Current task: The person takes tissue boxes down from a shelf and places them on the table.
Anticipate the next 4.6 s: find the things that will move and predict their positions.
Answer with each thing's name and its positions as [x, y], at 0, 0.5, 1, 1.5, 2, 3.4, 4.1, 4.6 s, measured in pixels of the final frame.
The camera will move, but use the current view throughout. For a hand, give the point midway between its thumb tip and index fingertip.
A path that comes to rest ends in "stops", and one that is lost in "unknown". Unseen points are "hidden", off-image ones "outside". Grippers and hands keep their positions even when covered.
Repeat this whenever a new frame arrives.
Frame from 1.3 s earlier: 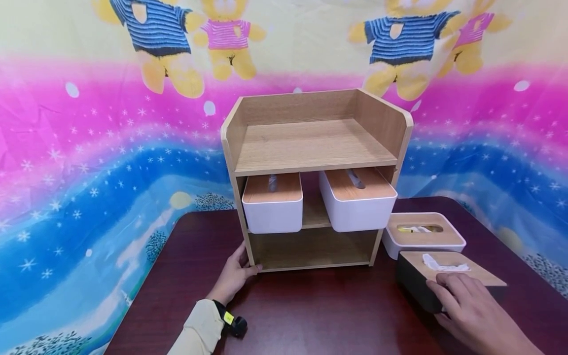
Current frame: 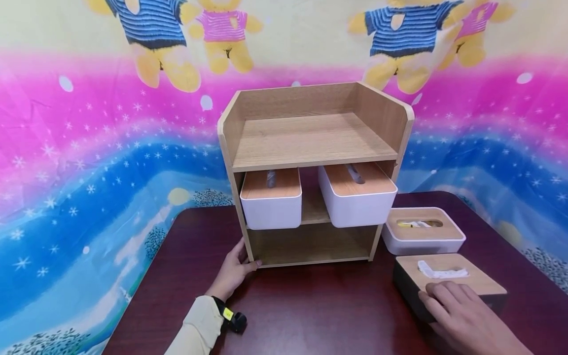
black tissue box with wooden lid: [446, 282] [449, 285] [451, 289] [451, 292] [448, 294] [441, 295] stops
right hand: [429, 310] [431, 317] [426, 322] [425, 325] [420, 326] [414, 257] [395, 231] [385, 212]

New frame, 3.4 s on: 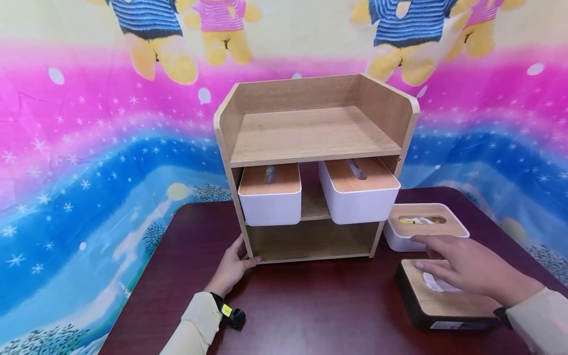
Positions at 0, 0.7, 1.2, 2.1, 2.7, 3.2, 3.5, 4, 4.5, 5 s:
left hand: [258, 242] [258, 242] [258, 243] [259, 244] [260, 245] [259, 244] [259, 252] [269, 271] [305, 255] [340, 244]
right hand: [417, 255] [397, 229] [388, 209] [383, 211] stops

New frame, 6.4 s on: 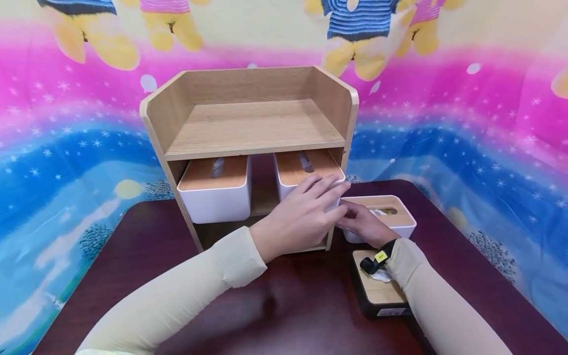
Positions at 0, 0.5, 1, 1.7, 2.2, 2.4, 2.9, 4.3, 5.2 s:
white tissue box with wooden lid: [309, 180] [309, 180] [307, 180] [297, 182] [290, 182] stops
left hand: [342, 209] [350, 208] [352, 193] [342, 194] [337, 197] [335, 197] [330, 193] [334, 203] [330, 205]

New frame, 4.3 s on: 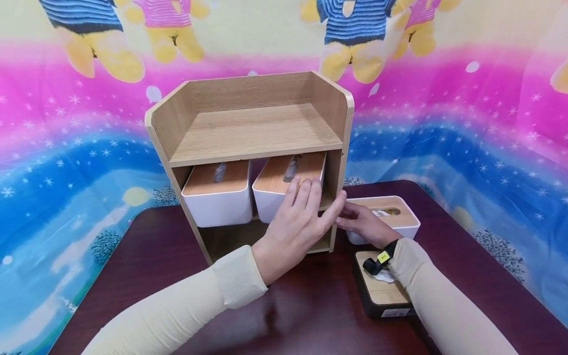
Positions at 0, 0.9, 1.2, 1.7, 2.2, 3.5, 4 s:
white tissue box with wooden lid: [288, 186] [287, 187] [286, 187] [288, 191] [289, 195] [305, 204] [306, 210]
left hand: [332, 204] [327, 205] [325, 205] [324, 214] [317, 226] [289, 240] [280, 241]
right hand: [334, 212] [335, 211] [335, 211] [334, 212] [335, 213] [339, 209] [344, 206]

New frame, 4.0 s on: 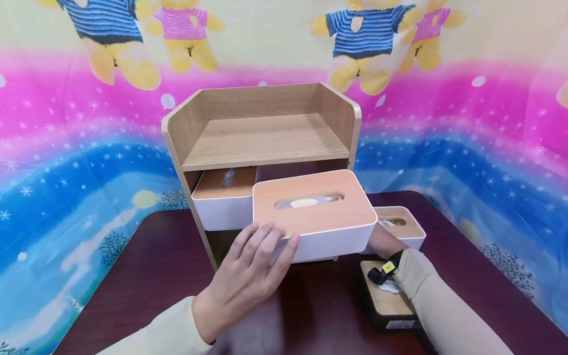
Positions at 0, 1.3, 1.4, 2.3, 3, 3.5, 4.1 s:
white tissue box with wooden lid: [313, 215] [309, 227] [309, 228] [306, 232] [305, 238] [303, 247] [302, 261]
left hand: [288, 244] [280, 248] [281, 249] [278, 255] [276, 262] [272, 269] [272, 284]
right hand: [349, 214] [345, 216] [345, 216] [345, 218] [343, 221] stops

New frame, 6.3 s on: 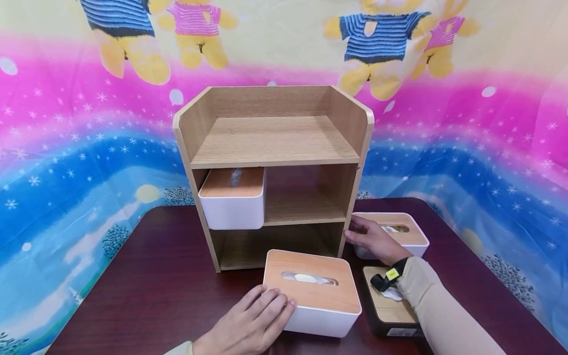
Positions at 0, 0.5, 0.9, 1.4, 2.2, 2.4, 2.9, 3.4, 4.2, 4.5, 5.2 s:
white tissue box with wooden lid: [311, 291] [312, 295] [312, 297] [312, 299] stops
left hand: [288, 313] [288, 316] [288, 319] [289, 326] [291, 331] stops

